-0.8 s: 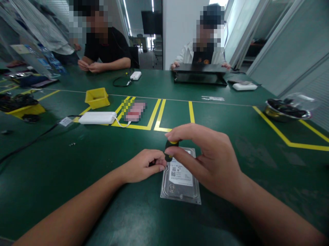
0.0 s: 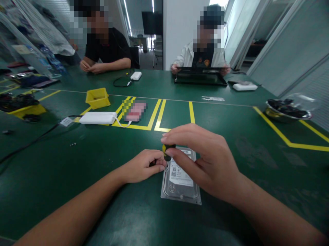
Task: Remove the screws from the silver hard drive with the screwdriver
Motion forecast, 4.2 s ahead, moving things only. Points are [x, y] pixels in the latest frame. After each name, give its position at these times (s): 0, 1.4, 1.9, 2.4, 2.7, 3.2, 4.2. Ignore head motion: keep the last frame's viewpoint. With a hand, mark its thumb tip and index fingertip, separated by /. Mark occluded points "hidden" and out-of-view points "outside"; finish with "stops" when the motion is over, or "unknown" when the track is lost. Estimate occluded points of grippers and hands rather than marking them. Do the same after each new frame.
right hand: [171, 151]/[164, 145] [174, 151]/[164, 147] [171, 153]/[167, 146] [172, 151]/[164, 147] [172, 152]/[162, 144] [172, 153]/[166, 144] [178, 152]/[165, 145]

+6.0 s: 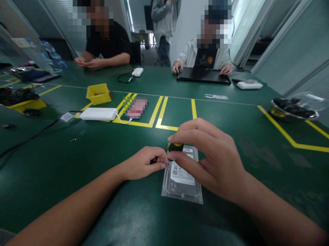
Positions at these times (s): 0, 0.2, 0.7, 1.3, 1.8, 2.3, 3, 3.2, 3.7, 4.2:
right hand: [174, 152]/[170, 144] [178, 153]/[168, 147] [180, 153]/[173, 146] [178, 157]/[169, 149] [176, 156]/[169, 146] [175, 158]/[170, 151] [178, 150]/[173, 143] [177, 151]/[169, 142] [172, 152]/[168, 140] [176, 150]/[168, 138]

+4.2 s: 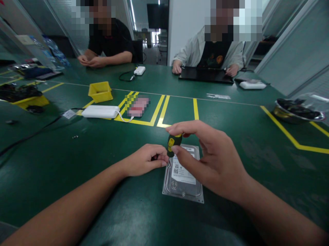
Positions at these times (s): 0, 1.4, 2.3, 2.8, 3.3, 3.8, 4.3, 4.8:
black and yellow screwdriver: [173, 145] [170, 151] [171, 153] [171, 153] [170, 151] [171, 155] [173, 153] [172, 152]
right hand: [178, 148]/[171, 135] [177, 154]/[170, 146] [177, 158]/[170, 150] [179, 157]/[170, 150] [180, 154]/[168, 146] [174, 161]/[166, 153] [173, 161]/[171, 154] [174, 158]/[173, 150]

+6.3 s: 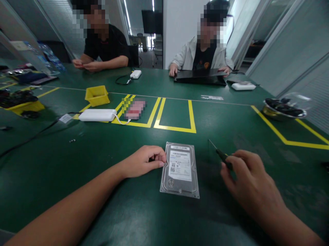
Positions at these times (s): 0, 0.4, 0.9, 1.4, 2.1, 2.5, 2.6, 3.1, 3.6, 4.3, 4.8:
black and yellow screwdriver: [222, 156] [220, 150] [228, 149] stops
small silver screw: [74, 140] [74, 140] [74, 140] hidden hidden hidden hidden [75, 140] [104, 146] [171, 161] [169, 161]
left hand: [164, 165]/[164, 165] [165, 159]/[160, 158] [120, 144]/[117, 145] [77, 142]/[67, 140] [79, 141]/[74, 140] [77, 142]/[71, 141] [76, 142]/[70, 144] [75, 144]/[69, 146] [97, 136]/[93, 143] [167, 155]/[168, 157] [165, 156]/[167, 158]
right hand: [225, 165]/[226, 161] [219, 162]/[221, 158] [225, 161]/[227, 158] [224, 162]/[226, 156] [224, 162]/[226, 156] [223, 163]/[224, 157] [223, 163]/[224, 157] [223, 164]/[224, 158] [223, 164]/[224, 157] [227, 164]/[227, 161] [215, 178]/[214, 181]

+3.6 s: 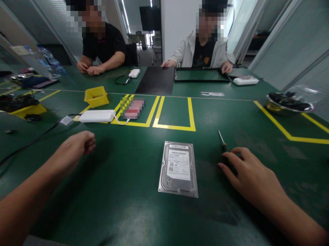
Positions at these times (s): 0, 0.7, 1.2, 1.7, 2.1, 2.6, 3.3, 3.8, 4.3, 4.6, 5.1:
small silver screw: [96, 147] [165, 162] stops
left hand: [94, 138]/[90, 145] [163, 155]/[164, 157] [162, 156]/[163, 158] [162, 159]/[162, 161] [163, 159]/[164, 161] [164, 157]/[165, 160] [164, 157]/[163, 160] [164, 158]/[163, 160] [163, 160]/[164, 162] stops
right hand: [222, 163]/[224, 155] [226, 163]/[227, 159] [212, 177]/[212, 181] [181, 190]/[179, 182] [180, 195]/[176, 178] [181, 193]/[177, 178] [184, 193]/[177, 178] stops

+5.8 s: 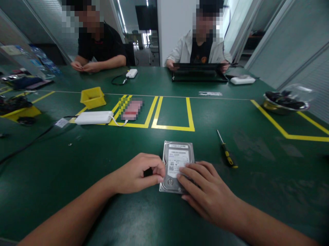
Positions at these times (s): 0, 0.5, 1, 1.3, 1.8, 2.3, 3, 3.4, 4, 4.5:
black and yellow screwdriver: [226, 150] [226, 150] [226, 150] [226, 150] [226, 150] [226, 150] [224, 148] [227, 134] [222, 144] [225, 172]
small silver screw: [163, 180] [164, 187] [164, 187] [163, 187] [163, 186] [163, 186] [163, 185] [163, 186] stops
left hand: [164, 179]/[163, 180] [164, 187]/[166, 188] [164, 188]/[165, 189] [162, 188]/[164, 189] [161, 188]/[163, 188] [159, 187]/[162, 186] stops
right hand: [185, 194]/[177, 179] [186, 189]/[178, 176] [186, 190]/[178, 175] [186, 190]/[178, 175] [186, 189]/[178, 175] [198, 173]/[197, 166] [226, 158]/[230, 156] [228, 150]/[226, 139] [222, 155]/[223, 139] [240, 178]/[219, 155]

